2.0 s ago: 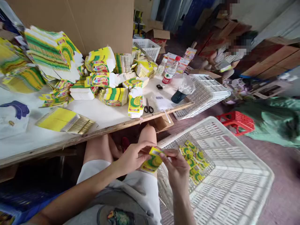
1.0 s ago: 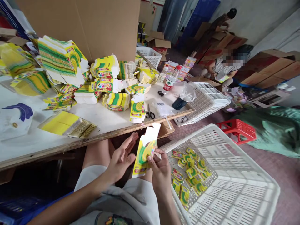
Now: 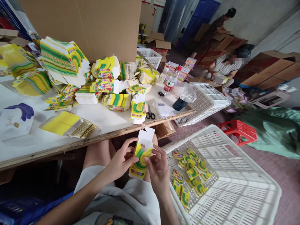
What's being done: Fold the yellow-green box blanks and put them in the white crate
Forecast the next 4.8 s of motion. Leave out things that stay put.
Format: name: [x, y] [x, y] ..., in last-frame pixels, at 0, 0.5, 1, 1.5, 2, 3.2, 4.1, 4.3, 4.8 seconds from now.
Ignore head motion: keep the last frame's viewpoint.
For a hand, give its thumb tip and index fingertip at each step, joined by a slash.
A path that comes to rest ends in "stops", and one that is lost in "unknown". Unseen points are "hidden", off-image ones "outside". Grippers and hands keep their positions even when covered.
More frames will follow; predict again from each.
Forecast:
yellow-green paper box: [142, 157] [140, 168] [138, 165] [139, 165] hidden hidden hidden hidden hidden
yellow-green paper box: [138, 109] [138, 109] [138, 109] [138, 109] [137, 109] [133, 159] [134, 166] stops
left hand: [139, 157]/[137, 139] [140, 168]/[141, 144] [137, 163]/[142, 145] [139, 165]/[145, 149] [136, 118]/[140, 116] [133, 150]/[138, 150] [135, 165]/[139, 149] stops
right hand: [147, 157]/[151, 147] [150, 157]/[149, 148] [144, 157]/[145, 149] [146, 156]/[145, 151] [159, 156]/[157, 156] [138, 158]/[138, 159] [152, 156]/[145, 152] [141, 159]/[143, 148] [139, 159]/[143, 148]

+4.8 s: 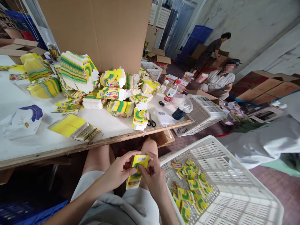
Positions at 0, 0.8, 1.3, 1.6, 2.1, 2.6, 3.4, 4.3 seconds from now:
yellow-green paper box: [140, 116] [140, 116] [141, 101] [156, 148] [137, 161] [139, 160] [135, 177] [134, 169]
left hand: [137, 169]/[142, 153] [135, 123]/[141, 120] [131, 119]/[137, 113] [141, 173]/[149, 165] [135, 163]/[146, 154] [137, 155]/[139, 149] [136, 172]/[141, 159] [134, 166]/[139, 151]
right hand: [141, 164]/[144, 153] [167, 166]/[167, 163] [158, 161]/[151, 159] [160, 157]/[160, 155] [143, 162]/[142, 156] [141, 161]/[141, 163] [150, 165]/[142, 161] [137, 160]/[140, 149]

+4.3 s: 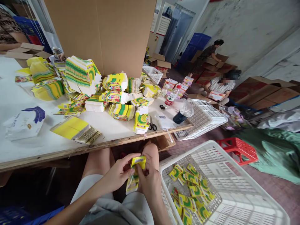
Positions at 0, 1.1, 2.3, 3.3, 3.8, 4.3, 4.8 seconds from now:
yellow-green paper box: [142, 120] [142, 120] [143, 107] [131, 170] [134, 168] [135, 179] [133, 178]
left hand: [135, 170]/[141, 155] [144, 156]/[148, 138] [133, 121]/[137, 116] [130, 164]/[138, 157] [133, 164]/[130, 148] [135, 177]/[136, 153] [134, 172]/[139, 159]
right hand: [139, 164]/[141, 153] [175, 169]/[178, 167] [145, 165]/[140, 165] [137, 168]/[136, 164] [139, 165]/[141, 160] [144, 164]/[141, 166] [138, 167]/[137, 156]

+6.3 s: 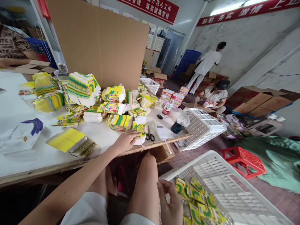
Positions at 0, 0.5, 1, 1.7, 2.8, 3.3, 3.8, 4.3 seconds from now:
yellow-green paper box: [139, 129] [155, 151] [129, 182] [130, 184] [126, 189] [131, 190] hidden hidden
left hand: [136, 138]/[141, 136] [136, 173]/[148, 168] [125, 176]/[138, 170] [129, 178]/[126, 162] [128, 185]/[133, 171] [134, 186]/[137, 171] [140, 139]/[143, 129] [131, 134]/[137, 128]
right hand: [158, 183]/[158, 183] [161, 177]/[153, 169] [136, 182]/[136, 178] [136, 183]/[137, 180] [133, 182]/[136, 172] [138, 179]/[138, 172] [167, 184]/[169, 180] [152, 176]/[146, 176]

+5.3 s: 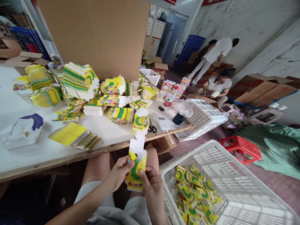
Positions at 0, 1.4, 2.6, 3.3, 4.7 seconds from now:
yellow-green paper box: [136, 169] [139, 183] [137, 178] [144, 183] hidden
yellow-green paper box: [141, 121] [141, 121] [141, 121] [141, 121] [141, 160]
left hand: [137, 160]/[143, 161] [139, 179]/[139, 159] [139, 172]/[140, 157] [149, 171]/[155, 169] [140, 154]/[151, 151]
right hand: [140, 170]/[140, 169] [152, 163]/[151, 157] [146, 167]/[143, 157] [152, 171]/[151, 169] [147, 161]/[146, 159]

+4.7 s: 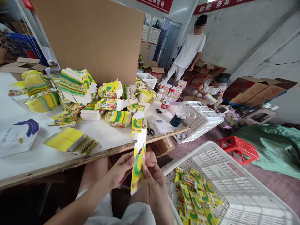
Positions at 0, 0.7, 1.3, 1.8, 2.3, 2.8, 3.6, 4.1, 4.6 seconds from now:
yellow-green paper box: [138, 164] [129, 171] [130, 195] [130, 183] [136, 186] [187, 182] hidden hidden hidden
yellow-green paper box: [138, 124] [138, 124] [138, 124] [138, 124] [138, 124] [138, 124] [138, 123] [138, 161] [136, 165]
left hand: [137, 158]/[148, 155] [128, 171]/[126, 150] [131, 190]/[133, 165] [131, 180]/[135, 164] [137, 183]/[138, 165] [143, 142]/[141, 134] [135, 130]/[134, 132] [133, 166]/[137, 162] [137, 160]/[141, 158]
right hand: [144, 165]/[143, 163] [135, 172]/[139, 155] [147, 172]/[143, 168] [136, 173]/[136, 162] [145, 170]/[141, 164] [186, 174]/[185, 170] [156, 167]/[152, 168] [145, 161]/[145, 160] [140, 167]/[139, 166]

